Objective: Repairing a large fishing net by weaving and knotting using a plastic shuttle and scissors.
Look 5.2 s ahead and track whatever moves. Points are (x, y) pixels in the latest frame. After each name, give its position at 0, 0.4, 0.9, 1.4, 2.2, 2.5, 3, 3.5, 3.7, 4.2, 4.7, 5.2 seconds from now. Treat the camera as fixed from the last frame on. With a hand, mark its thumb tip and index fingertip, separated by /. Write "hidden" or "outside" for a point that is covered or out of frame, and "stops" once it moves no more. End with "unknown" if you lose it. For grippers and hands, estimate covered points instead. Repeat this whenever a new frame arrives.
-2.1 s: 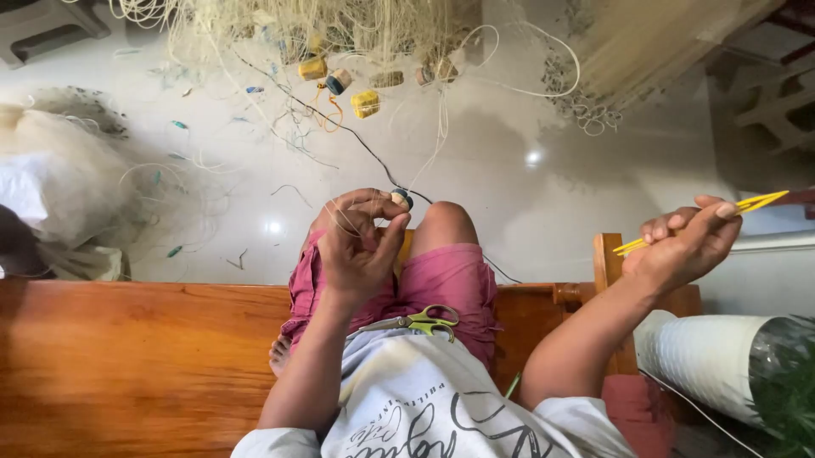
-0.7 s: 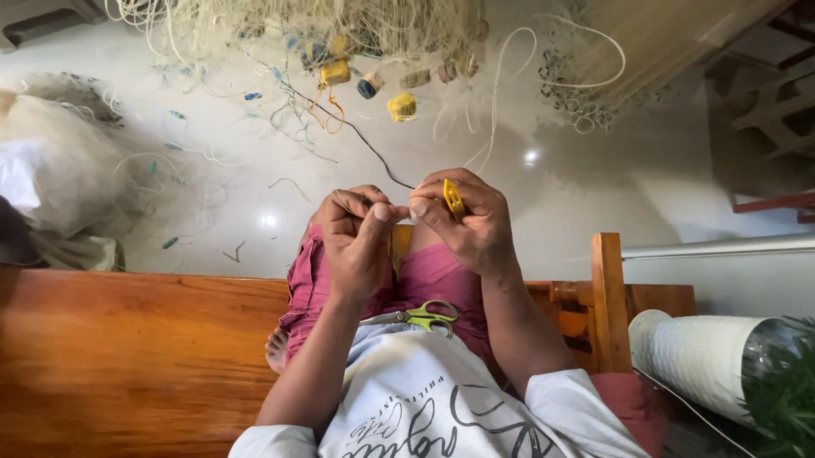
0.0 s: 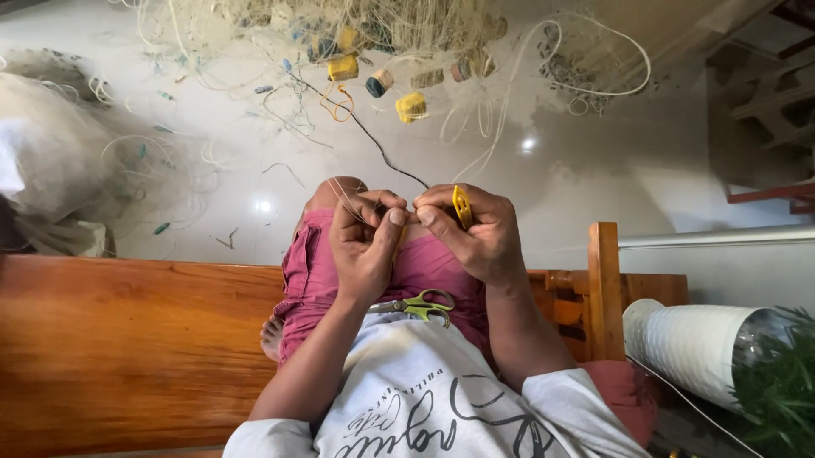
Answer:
yellow plastic netting shuttle: (462, 207) (461, 206) (460, 207) (457, 215) (395, 216) (395, 385) (434, 218) (502, 222) (579, 311) (484, 285) (475, 259) (499, 380)
beige and teal net float on white line: hidden (420, 198) (419, 196) (415, 200) (418, 191) (418, 188) (422, 192) (419, 194) (414, 191) (418, 194) (434, 206) (383, 170)
left hand: (395, 211)/(374, 223) (400, 215)/(374, 224) (404, 216)/(374, 223) (399, 218)/(371, 233) (408, 223)/(375, 228) (397, 197)/(364, 209) (402, 200)/(363, 215) (403, 199)/(370, 214) (401, 198)/(368, 214) (402, 201)/(369, 214) (411, 213)/(377, 221) (384, 199)/(338, 184)
right hand: (422, 211)/(421, 211) (420, 213)/(418, 211) (417, 210)/(417, 206) (411, 220)/(410, 211) (404, 216)/(390, 198) (404, 409)/(379, 407) (441, 225)/(433, 214) (485, 232)/(476, 210) (577, 319)/(580, 280) (470, 289)/(460, 297) (467, 255)/(468, 271) (463, 367)/(503, 371)

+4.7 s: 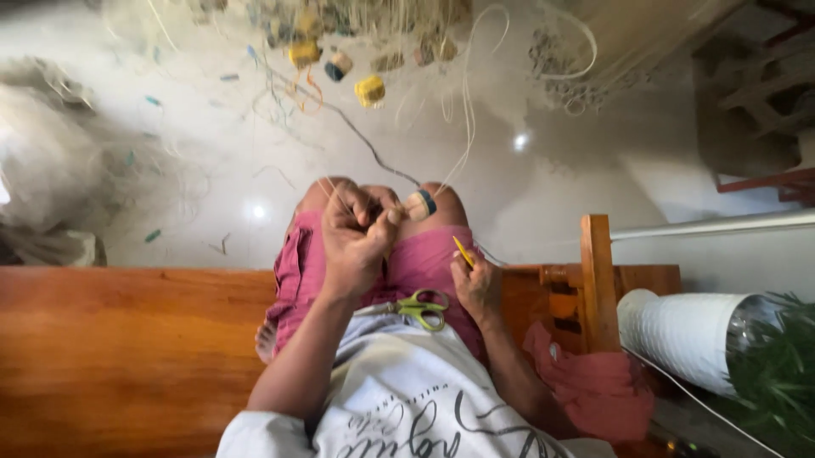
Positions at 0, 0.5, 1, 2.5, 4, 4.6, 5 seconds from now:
yellow plastic netting shuttle: (466, 256) (488, 376) (446, 153) (447, 328) (414, 176) (356, 241) (514, 341)
beige and teal net float on white line: (419, 204) (366, 168) (381, 199) (386, 195) (380, 211) (388, 207) (394, 203)
left hand: (396, 211)/(363, 220) (368, 197)/(321, 184) (297, 273)/(313, 201) (364, 218)/(332, 214) (259, 247)/(317, 217) (256, 260)/(357, 211) (266, 258)/(343, 222)
right hand: (457, 252)/(459, 269) (452, 364)/(493, 366) (421, 168)/(413, 133) (436, 335)/(420, 329) (396, 180)/(393, 168) (367, 235)/(358, 229) (498, 334)/(446, 327)

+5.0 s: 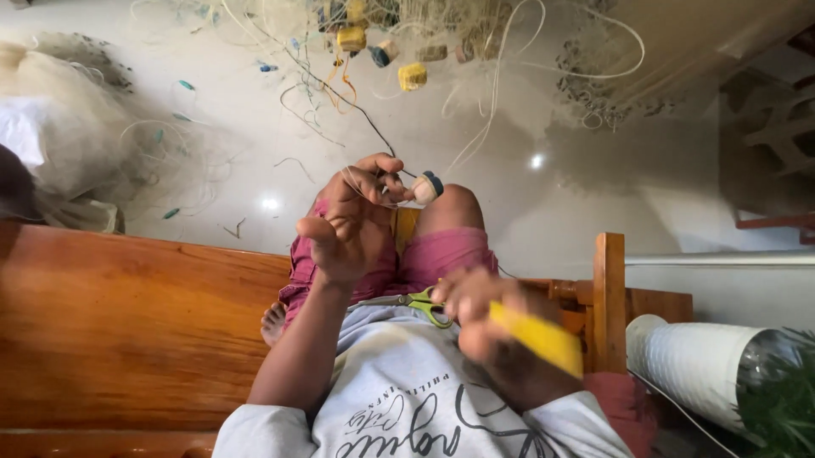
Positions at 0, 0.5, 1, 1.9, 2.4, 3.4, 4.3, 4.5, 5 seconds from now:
yellow plastic netting shuttle: (532, 335) (485, 392) (666, 343) (431, 149) (454, 139) (447, 330) (454, 196) (630, 275) (459, 299)
beige and teal net float on white line: (427, 187) (412, 181) (402, 183) (419, 187) (442, 183) (391, 167) (438, 187) (431, 172) (408, 169)
left hand: (300, 226)/(375, 201) (374, 201)/(360, 191) (372, 176)/(337, 187) (373, 196)/(359, 199) (410, 196)/(393, 201) (384, 176)/(333, 171) (356, 176)/(386, 182) (382, 170)/(379, 181) (364, 172)/(354, 188)
right hand: (516, 326)/(464, 315) (452, 377)/(448, 372) (636, 349)/(622, 350) (445, 153)/(432, 150) (460, 151)/(475, 110) (438, 358)/(422, 330) (420, 218)/(438, 146) (639, 288)/(589, 253) (445, 296)/(431, 284)

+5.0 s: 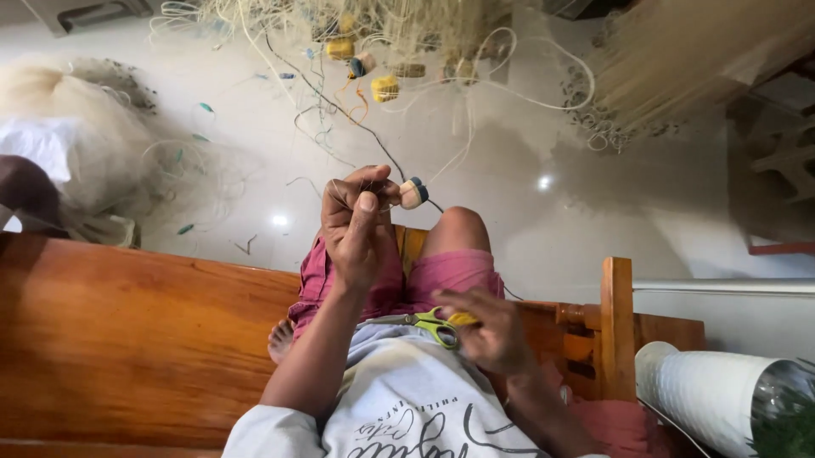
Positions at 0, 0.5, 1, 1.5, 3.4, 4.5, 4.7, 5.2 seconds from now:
yellow plastic netting shuttle: (461, 319) (555, 377) (429, 362) (431, 361) (791, 258) (600, 306) (582, 172) (494, 146)
beige and teal net float on white line: (413, 193) (406, 204) (416, 225) (410, 211) (446, 185) (400, 172) (412, 189) (426, 211)
left hand: (370, 196)/(361, 210) (376, 202)/(347, 219) (361, 224)/(353, 232) (381, 208)/(353, 222) (438, 185)/(396, 190) (367, 178)/(348, 192) (368, 184)/(355, 194) (382, 201)/(370, 209)
right hand: (448, 317)/(434, 304) (501, 364)/(475, 360) (419, 353)/(393, 347) (430, 353)/(392, 348) (739, 278)/(719, 235) (555, 290)/(558, 275) (589, 202)/(582, 138) (460, 160)/(467, 143)

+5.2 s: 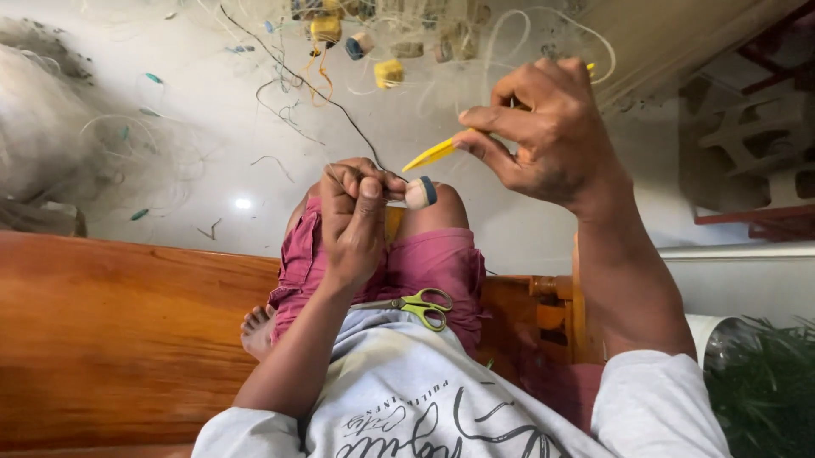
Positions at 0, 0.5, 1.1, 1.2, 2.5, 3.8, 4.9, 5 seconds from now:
yellow plastic netting shuttle: (490, 122) (437, 200) (626, 182) (510, 204) (486, 108) (530, 175) (488, 326) (464, 267)
beige and teal net float on white line: (419, 192) (412, 172) (403, 146) (389, 151) (383, 180) (392, 160) (385, 184) (391, 189)
left hand: (371, 183)/(358, 192) (416, 192)/(412, 174) (366, 161)/(371, 154) (360, 158)/(364, 161) (338, 157)/(357, 175) (383, 162)/(360, 179) (395, 181)/(356, 202) (362, 175)/(359, 195)
right hand: (455, 138)/(462, 119) (444, 220)/(430, 179) (613, 217)/(609, 195) (492, 230)/(491, 217) (448, 132)/(447, 91) (500, 212)/(493, 211) (478, 329)/(443, 299) (513, 280)/(458, 241)

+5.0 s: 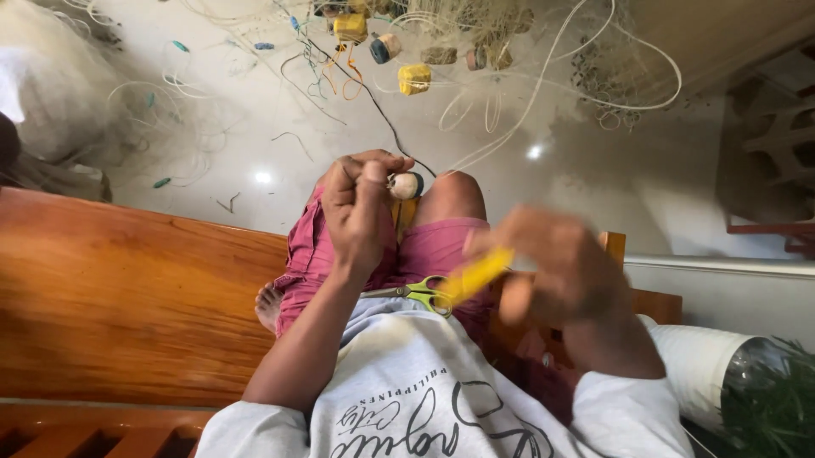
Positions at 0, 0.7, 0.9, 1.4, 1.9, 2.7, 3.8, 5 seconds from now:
yellow plastic netting shuttle: (476, 276) (455, 161) (433, 164) (604, 202) (506, 320) (525, 171) (538, 239) (488, 315)
beige and teal net float on white line: (406, 186) (457, 198) (457, 184) (456, 148) (446, 150) (457, 190) (480, 155) (481, 176)
left hand: (377, 169)/(373, 190) (413, 141)/(429, 169) (438, 138)/(439, 167) (442, 120)/(451, 141) (468, 144)/(426, 169) (445, 149)/(433, 193) (468, 134)/(463, 161) (453, 275)/(451, 205)
right hand: (528, 297)/(473, 246) (467, 180)/(489, 114) (451, 169)/(448, 143) (589, 225)/(615, 197) (471, 312)/(465, 305) (545, 165)/(554, 164) (524, 247)/(522, 228) (457, 305)/(450, 293)

